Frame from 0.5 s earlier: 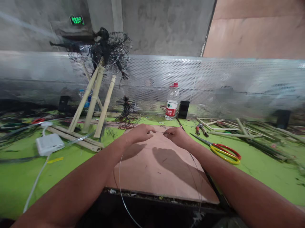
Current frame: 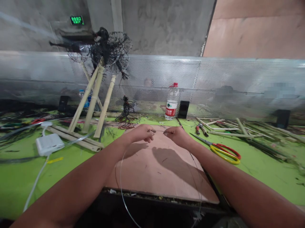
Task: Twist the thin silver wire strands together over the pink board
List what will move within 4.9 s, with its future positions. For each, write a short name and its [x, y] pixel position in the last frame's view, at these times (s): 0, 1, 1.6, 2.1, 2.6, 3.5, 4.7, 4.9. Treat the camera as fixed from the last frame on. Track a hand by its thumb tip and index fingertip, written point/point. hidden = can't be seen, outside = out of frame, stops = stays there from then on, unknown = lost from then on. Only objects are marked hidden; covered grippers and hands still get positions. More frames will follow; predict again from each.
left hand: [154, 135]/[155, 135] [152, 124]/[149, 114] [153, 129]/[148, 133] [152, 132]/[148, 136] [152, 134]/[148, 136] [156, 133]/[151, 135] [153, 128]/[148, 127] [155, 127]/[152, 126]
right hand: [165, 133]/[165, 137] [167, 132]/[169, 137] [165, 134]/[164, 137] [166, 135]/[166, 138] [167, 134]/[167, 138] [167, 134]/[166, 137] [166, 130]/[171, 136] [167, 130]/[171, 136]

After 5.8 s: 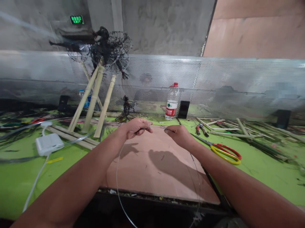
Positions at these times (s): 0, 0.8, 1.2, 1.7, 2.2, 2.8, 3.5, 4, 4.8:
left hand: [151, 124]/[152, 128] [153, 124]/[153, 113] [153, 127]/[155, 117] [153, 129]/[155, 121] [154, 128]/[153, 124] [151, 128]/[152, 131] [153, 128]/[156, 124] [154, 135]/[148, 137] [153, 132]/[152, 133]
right hand: [167, 131]/[171, 137] [168, 129]/[172, 135] [168, 129]/[172, 135] [168, 129]/[172, 136] [168, 129]/[173, 135] [168, 130]/[171, 136] [166, 132]/[167, 136] stops

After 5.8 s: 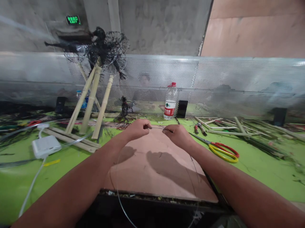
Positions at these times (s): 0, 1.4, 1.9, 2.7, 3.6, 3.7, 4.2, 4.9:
left hand: [148, 131]/[150, 130] [151, 126]/[151, 118] [151, 127]/[151, 118] [152, 129]/[153, 122] [151, 130]/[154, 128] [150, 130]/[155, 123] [152, 128]/[155, 124] [153, 135]/[148, 136]

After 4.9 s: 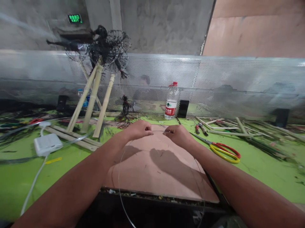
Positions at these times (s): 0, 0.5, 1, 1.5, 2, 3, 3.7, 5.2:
left hand: [154, 134]/[149, 135] [153, 133]/[150, 131] [154, 130]/[156, 127] [153, 122]/[154, 124] [153, 125]/[150, 115] [153, 129]/[153, 125] [151, 128]/[152, 129] [150, 129]/[158, 127]

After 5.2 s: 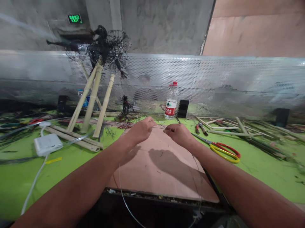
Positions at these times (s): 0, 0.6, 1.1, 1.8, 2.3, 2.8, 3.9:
left hand: [150, 128]/[158, 127] [153, 132]/[158, 126] [154, 125]/[154, 115] [153, 126]/[162, 115] [145, 111]/[140, 99] [152, 128]/[154, 119] [150, 125]/[153, 127]

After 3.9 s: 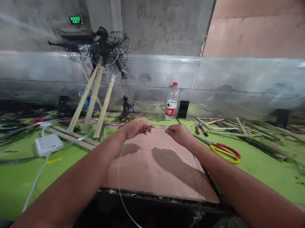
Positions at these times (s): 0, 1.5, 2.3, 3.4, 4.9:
left hand: [151, 125]/[154, 128] [153, 130]/[155, 129] [154, 129]/[156, 125] [156, 133]/[157, 128] [153, 127]/[152, 112]

